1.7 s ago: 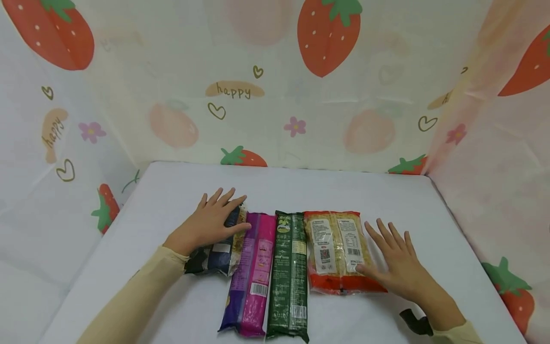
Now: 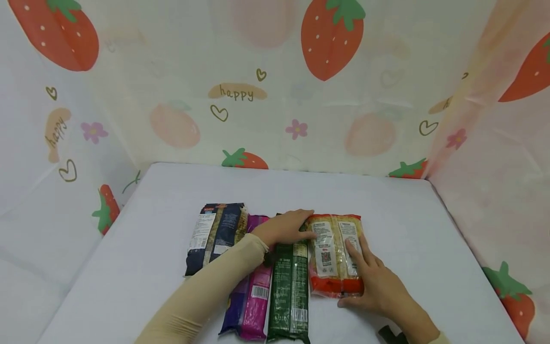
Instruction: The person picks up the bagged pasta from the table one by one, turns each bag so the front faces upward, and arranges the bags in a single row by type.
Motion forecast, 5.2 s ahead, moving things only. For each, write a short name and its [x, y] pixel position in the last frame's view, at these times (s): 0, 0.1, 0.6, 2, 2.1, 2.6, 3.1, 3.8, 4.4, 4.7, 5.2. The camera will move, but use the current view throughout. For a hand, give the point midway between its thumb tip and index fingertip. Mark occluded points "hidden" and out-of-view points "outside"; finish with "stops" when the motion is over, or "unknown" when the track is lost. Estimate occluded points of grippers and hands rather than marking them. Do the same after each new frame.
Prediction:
red and clear pasta bag: [337, 253] [337, 253] [337, 252] [338, 241] [338, 240] [331, 232] [325, 231] [321, 233] [323, 228] stops
left hand: [310, 219] [310, 220] [310, 221] [307, 206] [306, 206] [303, 202] [299, 203] [300, 200] [299, 192] [300, 189] [296, 188]
right hand: [332, 263] [332, 263] [333, 261] [341, 248] [340, 247] [334, 242] [328, 238] [324, 237] [330, 230] [320, 232] [320, 228]

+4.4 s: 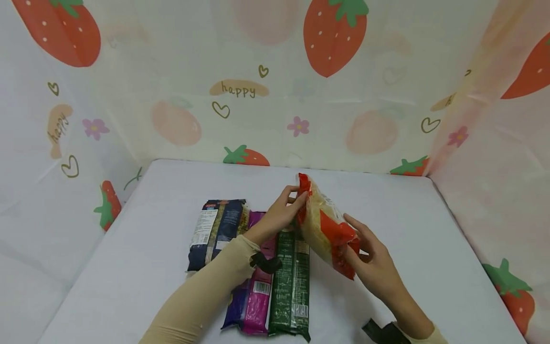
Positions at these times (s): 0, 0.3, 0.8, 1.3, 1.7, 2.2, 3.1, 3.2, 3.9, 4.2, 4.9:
red and clear pasta bag: [325, 225] [324, 222] [324, 221] [329, 217] [332, 216] [327, 217] [314, 216] [314, 216] [312, 219] [317, 220] [339, 212]
left hand: [300, 189] [301, 186] [298, 185] [290, 192] [289, 193] [285, 194] [276, 187] [276, 186] [284, 183] [290, 186] [308, 187]
right hand: [332, 226] [321, 229] [322, 225] [332, 224] [337, 220] [330, 223] [334, 222] [335, 223] [332, 232] [335, 232] [354, 223]

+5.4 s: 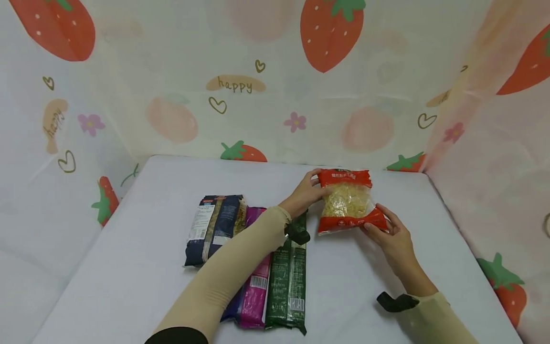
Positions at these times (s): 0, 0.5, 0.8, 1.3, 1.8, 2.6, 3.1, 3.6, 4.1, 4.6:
red and clear pasta bag: [348, 201] [357, 200] [363, 197] stops
left hand: [319, 179] [330, 180] [336, 178] [336, 182] [333, 185] [314, 185] [283, 184] [246, 188] [221, 195] [216, 198]
right hand: [360, 210] [368, 207] [375, 205] [376, 205] [375, 206] [373, 204] [349, 203] [311, 211] [280, 219] [247, 227]

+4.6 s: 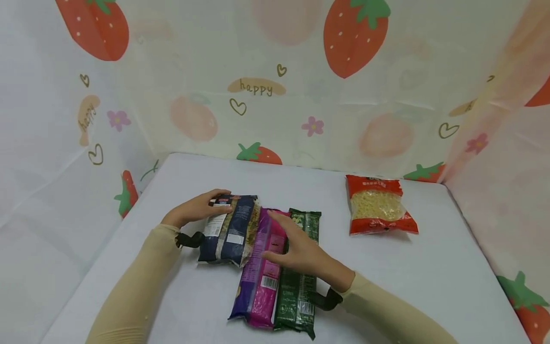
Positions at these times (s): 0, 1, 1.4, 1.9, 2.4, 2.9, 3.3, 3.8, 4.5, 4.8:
navy blue pasta bag: [229, 229] [227, 229] [228, 229] [230, 229] [238, 222] [258, 218] [267, 216] [271, 215] [273, 212] [273, 208]
left hand: [231, 198] [232, 199] [231, 198] [230, 195] [231, 187] [238, 180] [248, 185] [255, 185] stops
right hand: [262, 228] [234, 235] [235, 234] [237, 232] [247, 223] [267, 221] [276, 220] [281, 220] [279, 217] [282, 215]

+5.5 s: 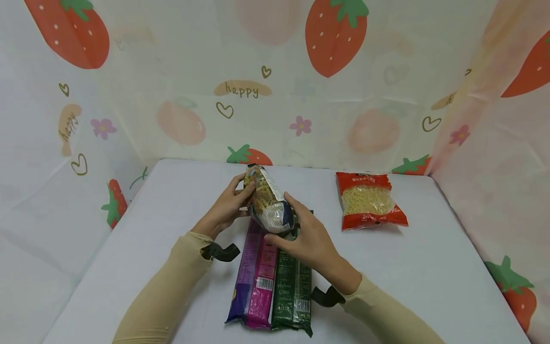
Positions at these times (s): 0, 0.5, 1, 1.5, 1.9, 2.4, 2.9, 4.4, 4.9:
navy blue pasta bag: [269, 201] [275, 203] [285, 199] [286, 200] [283, 200] [290, 202] [306, 195] [328, 196] [326, 197]
left hand: [251, 177] [251, 178] [254, 182] [255, 184] [255, 184] [264, 181] [280, 175] [304, 180] [302, 180]
right hand: [273, 212] [280, 209] [294, 204] [299, 203] [296, 207] [306, 209] [318, 206] [337, 202] [333, 204]

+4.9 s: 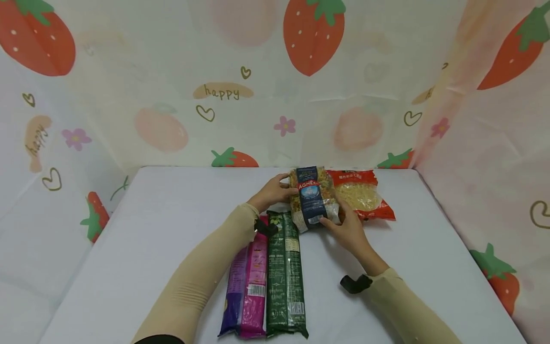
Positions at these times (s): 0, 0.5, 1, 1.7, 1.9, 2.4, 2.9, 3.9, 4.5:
left hand: [290, 181] [289, 180] [288, 187] [275, 214] stops
right hand: [322, 203] [323, 206] [321, 208] [313, 227] [306, 234] [280, 269] [274, 291] [275, 291] [275, 286]

